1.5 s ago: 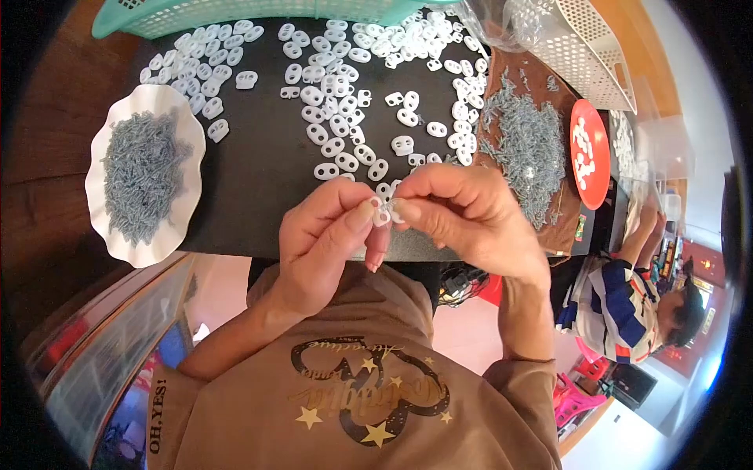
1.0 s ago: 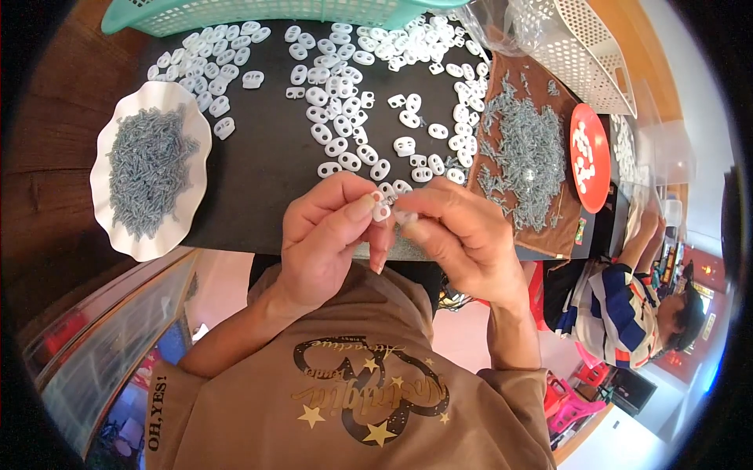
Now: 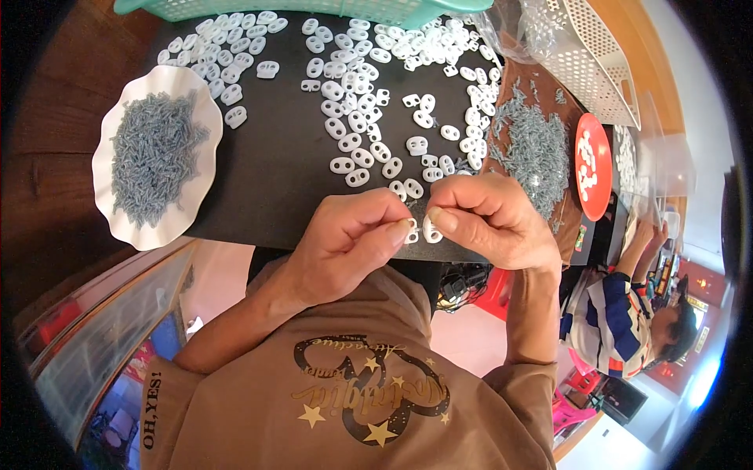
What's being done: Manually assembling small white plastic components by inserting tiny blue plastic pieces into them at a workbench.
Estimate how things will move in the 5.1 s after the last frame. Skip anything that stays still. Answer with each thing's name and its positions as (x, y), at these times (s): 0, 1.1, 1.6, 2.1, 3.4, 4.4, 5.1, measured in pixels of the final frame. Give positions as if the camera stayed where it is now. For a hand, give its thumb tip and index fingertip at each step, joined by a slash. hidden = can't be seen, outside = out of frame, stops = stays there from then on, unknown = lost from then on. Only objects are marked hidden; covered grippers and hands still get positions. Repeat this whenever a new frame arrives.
small white plastic insert: (412, 231) (420, 211) (425, 216) (425, 213) hidden hidden hidden
white oval plastic housing: (432, 230) (430, 209) (430, 214) (432, 214) hidden hidden hidden
left hand: (400, 228)/(398, 244) (408, 203)/(424, 219) (420, 197)/(422, 220) (417, 204)/(419, 221) (409, 227)/(384, 255) (436, 250)/(391, 260) (387, 190)/(400, 216)
right hand: (437, 222)/(440, 223) (410, 233)/(423, 195) (412, 226)/(421, 191) (412, 225)/(423, 198) (585, 176)/(590, 170) (455, 90)/(456, 82) (431, 230)/(427, 207)

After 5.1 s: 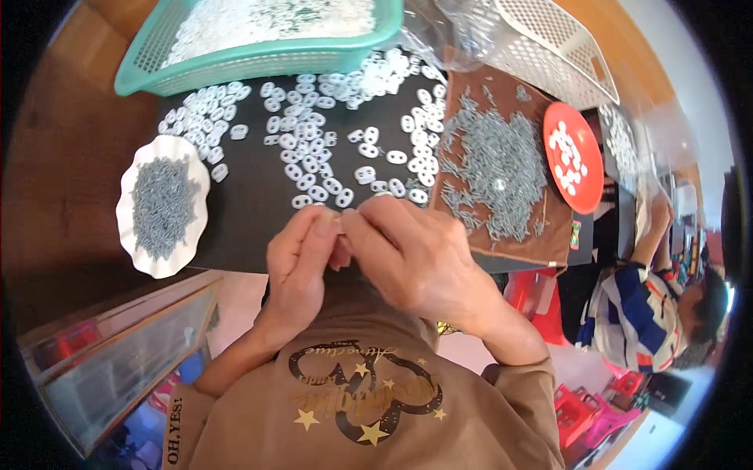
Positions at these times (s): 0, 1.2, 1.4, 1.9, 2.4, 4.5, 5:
small white plastic insert: (341, 224) (393, 250) (401, 239) (399, 224) (388, 215) (359, 208) (369, 215)
tiny blue-gray spring: hidden hidden hidden (506, 133) (408, 195) (363, 202) (372, 209)
left hand: (325, 217)/(344, 237) (387, 249)/(391, 259) (392, 240)/(396, 249) (391, 227)/(396, 234) (373, 216)/(389, 223) (349, 211)/(360, 223) (357, 217)/(369, 228)
right hand: (372, 247)/(357, 226) (497, 172)/(496, 161) (506, 131)/(504, 119) (511, 137)/(515, 134) (418, 200)/(419, 206) (363, 196)/(372, 209) (373, 201)/(380, 214)

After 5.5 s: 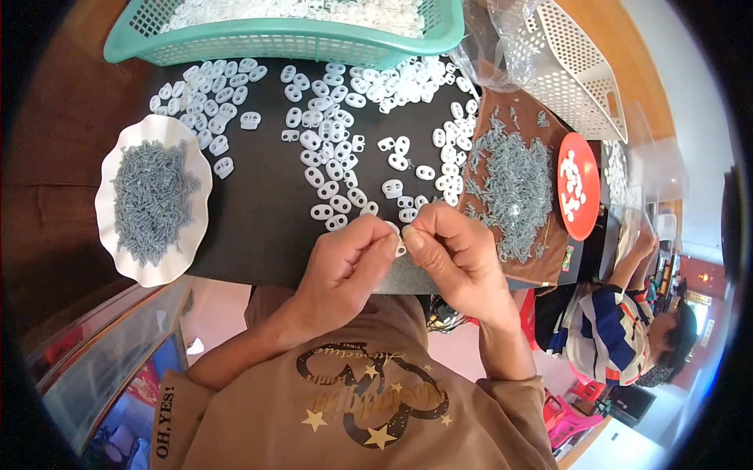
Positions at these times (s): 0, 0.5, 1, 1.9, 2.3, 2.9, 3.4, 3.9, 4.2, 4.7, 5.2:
small white plastic insert: (399, 244) (390, 230) (385, 229) (389, 235) (387, 234) (387, 233) (385, 231) (382, 225) (390, 236) (389, 235) (387, 242)
white oval plastic housing: hidden hidden (420, 135) (405, 220) (403, 221) (398, 223) (392, 226) (390, 221) (395, 233) (394, 232) (391, 244)
left hand: (392, 244)/(388, 254) (377, 229)/(377, 243) (370, 229)/(373, 243) (379, 235)/(377, 245) (378, 234)/(376, 244) (377, 232)/(375, 242) (377, 228)/(378, 243) (366, 223)/(382, 237) (383, 220)/(385, 242) (380, 225)/(378, 245) (372, 235)/(363, 253)
right hand: (406, 239)/(415, 250) (445, 131)/(453, 128) (428, 136)/(436, 129) (409, 215)/(422, 220) (403, 218)/(418, 226) (399, 219)/(414, 226) (392, 223)/(407, 232) (384, 241)/(386, 208) (390, 252)/(387, 216) (374, 242)/(383, 213) (377, 254)/(386, 236)

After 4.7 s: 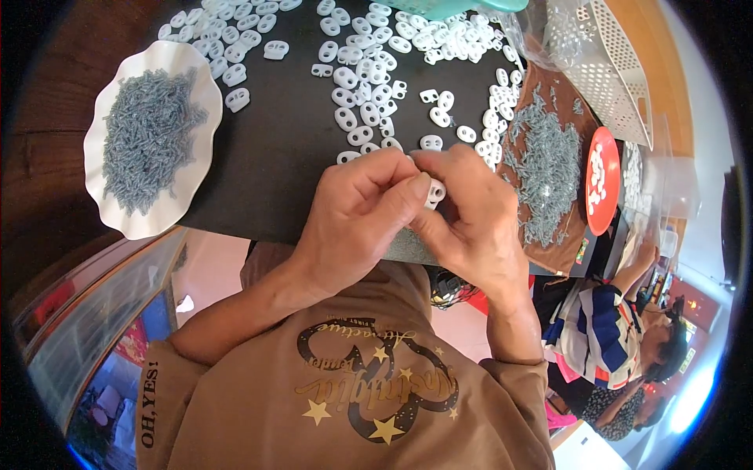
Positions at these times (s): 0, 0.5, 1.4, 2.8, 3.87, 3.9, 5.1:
small white plastic insert: hidden hidden hidden hidden (448, 143) (448, 147) (425, 231)
bunch of white plastic pieces: (441, 38) (441, 38) (441, 38) (450, 87) (443, 78) stops
left hand: (424, 181)/(417, 205) (411, 193)/(396, 213) (170, 463)/(187, 449) (379, 371)/(420, 358) (410, 185)/(422, 197) (411, 175)/(424, 192) (420, 200)/(418, 231)
right hand: (409, 202)/(425, 170) (409, 216)/(424, 195) (602, 199)/(605, 202) (493, 108)/(483, 79) (470, 137)/(469, 125) (466, 154)/(462, 138) (438, 243)/(450, 242)

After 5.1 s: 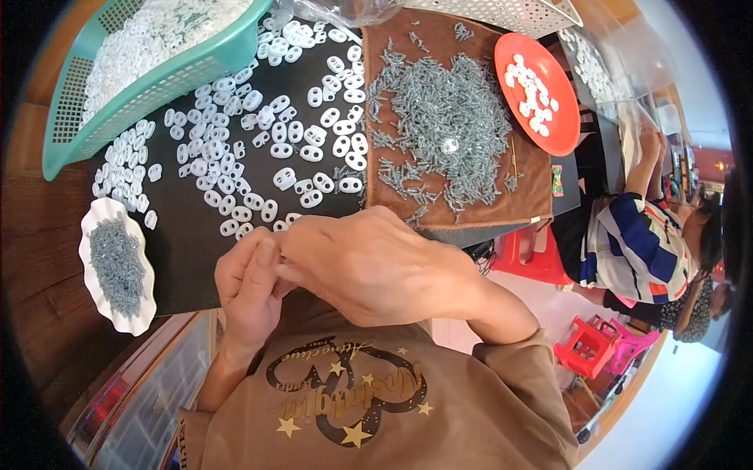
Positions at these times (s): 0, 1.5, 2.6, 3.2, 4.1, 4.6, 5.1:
small white plastic insert: (280, 266) (296, 244) (306, 237) (301, 241) (292, 235) (289, 227) (296, 227)
tiny blue-gray spring: hidden (455, 84) (309, 232) (304, 234) (291, 226) (284, 224) (298, 224)
left hand: (262, 243)/(286, 265) (286, 247)/(294, 260) (294, 242)/(311, 251) (287, 248)/(308, 257) (277, 242)/(301, 238) (279, 229)/(292, 239) (281, 231)/(299, 243)
right hand: (292, 272)/(312, 265) (462, 87)/(473, 87) (332, 228)/(330, 219) (311, 229)/(322, 224) (295, 220)/(304, 225) (286, 221)/(293, 226) (300, 215)/(305, 222)

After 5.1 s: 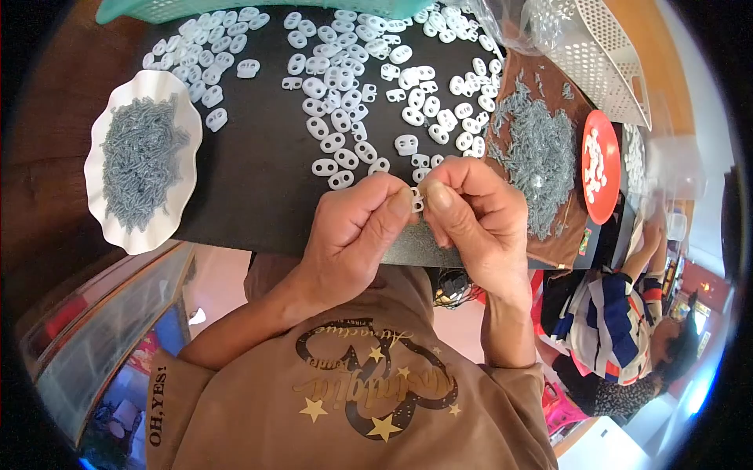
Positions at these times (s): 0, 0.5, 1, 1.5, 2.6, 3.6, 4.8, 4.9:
white oval plastic housing: hidden hidden hidden hidden (420, 88) (443, 193) (428, 199) (428, 199)
right hand: (434, 191)/(428, 199) (420, 203)/(429, 211) (469, 138)/(464, 118) (470, 109)/(459, 91) (431, 97)/(435, 81) (443, 178)/(455, 198) (426, 185)/(443, 205) (426, 184)/(442, 205)

